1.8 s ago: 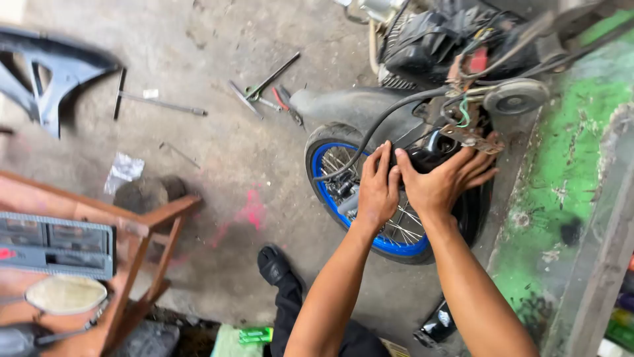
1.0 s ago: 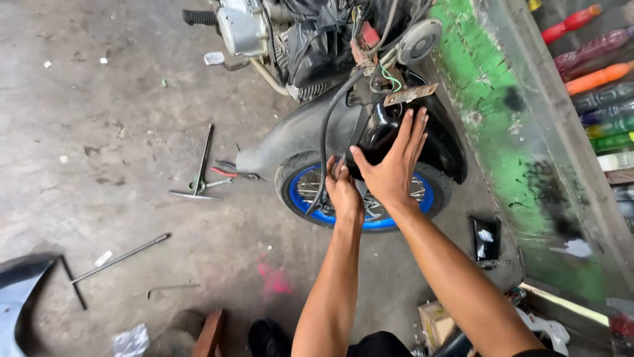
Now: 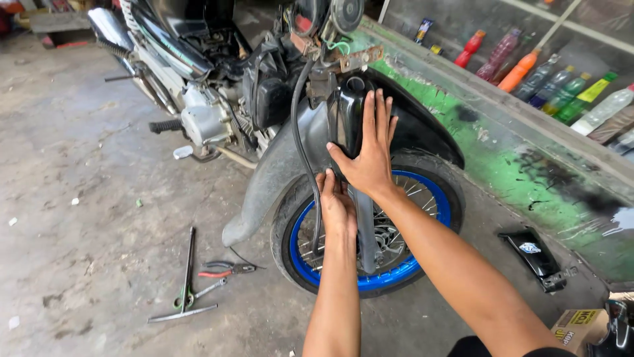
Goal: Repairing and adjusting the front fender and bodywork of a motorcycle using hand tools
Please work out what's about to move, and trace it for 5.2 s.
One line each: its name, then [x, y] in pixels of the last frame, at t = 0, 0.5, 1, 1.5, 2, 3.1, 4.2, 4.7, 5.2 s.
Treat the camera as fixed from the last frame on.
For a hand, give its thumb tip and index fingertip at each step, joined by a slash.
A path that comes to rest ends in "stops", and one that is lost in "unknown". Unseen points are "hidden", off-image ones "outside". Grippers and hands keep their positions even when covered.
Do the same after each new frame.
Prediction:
glossy black front fender: [394, 119] [379, 120] [362, 124] [370, 134] [368, 132] [381, 106] [418, 53] [415, 26] [420, 37]
left hand: [331, 168]/[328, 173] [323, 170]/[322, 173] [318, 169]/[317, 169] [320, 171]/[321, 173] [324, 167]/[318, 170] [360, 182]/[342, 185] [437, 34]/[415, 22] [392, 19]/[355, 3] [390, 16]/[351, 2]
right hand: [330, 144]/[369, 94] [324, 143]/[358, 97] [317, 146]/[351, 106] [332, 113]/[351, 80] [329, 119]/[347, 78] [422, 91]/[419, 84] [452, 53]/[439, 50] [402, 14]/[379, 3] [405, 38]/[370, 14]

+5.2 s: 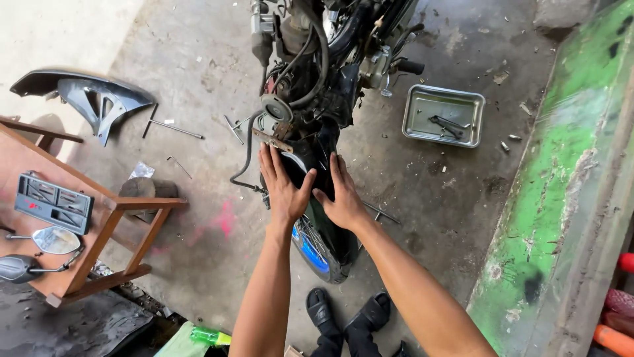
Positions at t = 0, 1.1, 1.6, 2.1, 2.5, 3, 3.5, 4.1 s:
glossy black front fender: [315, 203] [316, 194] [322, 204] [336, 214] [331, 211] [325, 201] [323, 199] [327, 204]
left hand: [317, 171]/[272, 143] [322, 163]/[276, 153] [330, 172]/[289, 158] [336, 175]/[298, 164] [323, 172]/[293, 165] [287, 171]/[272, 157] [289, 171]/[276, 158] [293, 173]/[288, 175]
right hand: [314, 192]/[331, 153] [300, 135]/[295, 132] [309, 138]/[300, 136] [329, 145]/[322, 144] [346, 158]/[341, 145] [338, 150]/[337, 133] [339, 143]/[324, 134] [344, 146]/[322, 148]

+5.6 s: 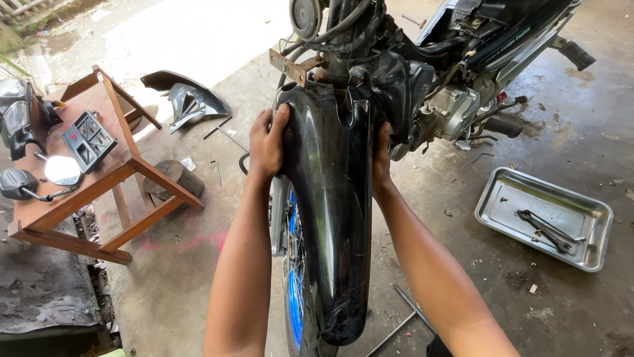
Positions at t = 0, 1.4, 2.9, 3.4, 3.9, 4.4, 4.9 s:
glossy black front fender: [332, 203] [328, 201] [299, 183] stops
right hand: [392, 122]/[366, 138] [404, 131]/[384, 137] [512, 234]/[517, 227] [524, 271]/[533, 260] [500, 263]/[515, 247] [417, 259]/[425, 238] [377, 238]/[387, 208]

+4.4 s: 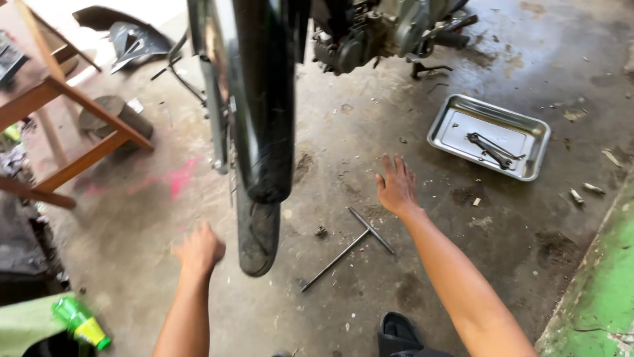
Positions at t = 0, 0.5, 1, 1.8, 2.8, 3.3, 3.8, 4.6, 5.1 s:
spoked front wheel with blue rim: [253, 178] [253, 178] [239, 176] [222, 160] [213, 174] stops
small metal fasteners: [321, 232] [321, 232] [321, 232] [321, 232] [321, 232] [321, 232] [321, 232] [337, 234] [327, 218]
left hand: [213, 244]/[205, 226] [312, 228]/[239, 200] [257, 217]/[234, 190] [174, 198]/[143, 166] [267, 226]/[255, 201] [326, 266]/[324, 234] [319, 263]/[321, 235] [330, 247]/[339, 231] [330, 225]/[327, 213]
right hand: [378, 177]/[385, 158] [338, 138]/[348, 106] [327, 154]/[335, 124] [342, 163]/[351, 137] [343, 188]/[342, 162] [352, 242]/[354, 228] [339, 245]/[341, 237] [358, 235]/[356, 226] [350, 225]/[348, 218]

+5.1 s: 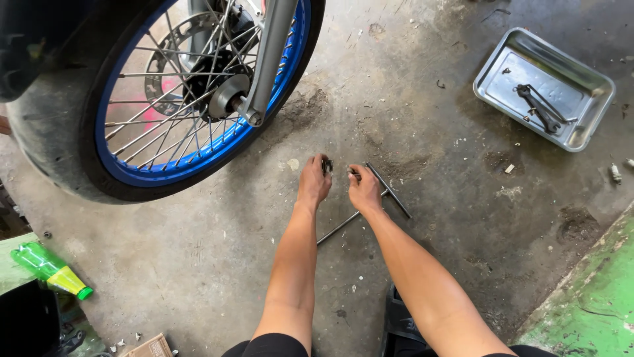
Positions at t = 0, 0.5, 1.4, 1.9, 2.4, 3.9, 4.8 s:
spoked front wheel with blue rim: [183, 84] [183, 84] [183, 84] [183, 84] [183, 84] outside outside
small metal fasteners: [326, 165] [329, 140] [319, 119] [310, 92] [274, 0] hidden hidden
left hand: [327, 175]/[325, 160] [332, 146]/[332, 126] [314, 106]/[323, 91] [321, 89]/[314, 61] [299, 24]/outside unknown
right hand: [350, 178]/[349, 169] [340, 148]/[340, 139] [336, 115]/[332, 102] [341, 85]/[330, 73] [331, 26]/[320, 6] unknown

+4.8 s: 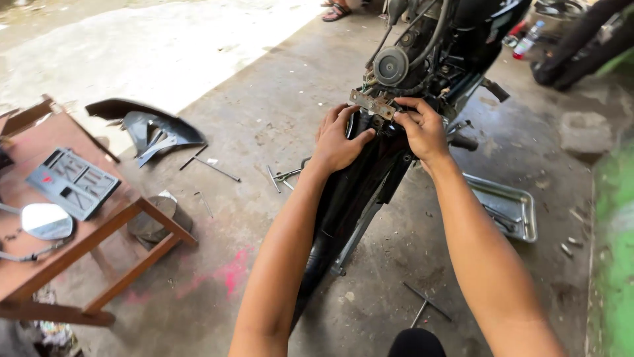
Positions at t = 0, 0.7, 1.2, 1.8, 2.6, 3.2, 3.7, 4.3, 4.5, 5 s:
glossy black front fender: [347, 193] [347, 205] [382, 216] [427, 225] [424, 228] [422, 229] [426, 226] [429, 230] [421, 230] [411, 233]
spoked front wheel with blue rim: [319, 253] [309, 296] [363, 312] [395, 310] stops
small metal fasteners: [395, 113] [404, 119] [410, 125] [411, 126] [405, 125] [403, 129] [404, 136] [406, 145] stops
left hand: [374, 131]/[359, 106] [308, 205]/[316, 197] [346, 227]/[331, 206] [436, 179]/[395, 128] [427, 153]/[402, 129] [414, 149]/[414, 151] [416, 151]/[410, 142] [406, 152]/[403, 146] [405, 148]/[397, 142] [405, 147]/[396, 142]
right hand: [395, 116]/[395, 99] [406, 121]/[410, 104] [414, 130]/[413, 112] [417, 129]/[409, 112] [412, 126]/[405, 115] [411, 132]/[406, 122] [408, 130]/[402, 122] [411, 139]/[401, 131] [421, 139]/[416, 125] [412, 153]/[410, 140]

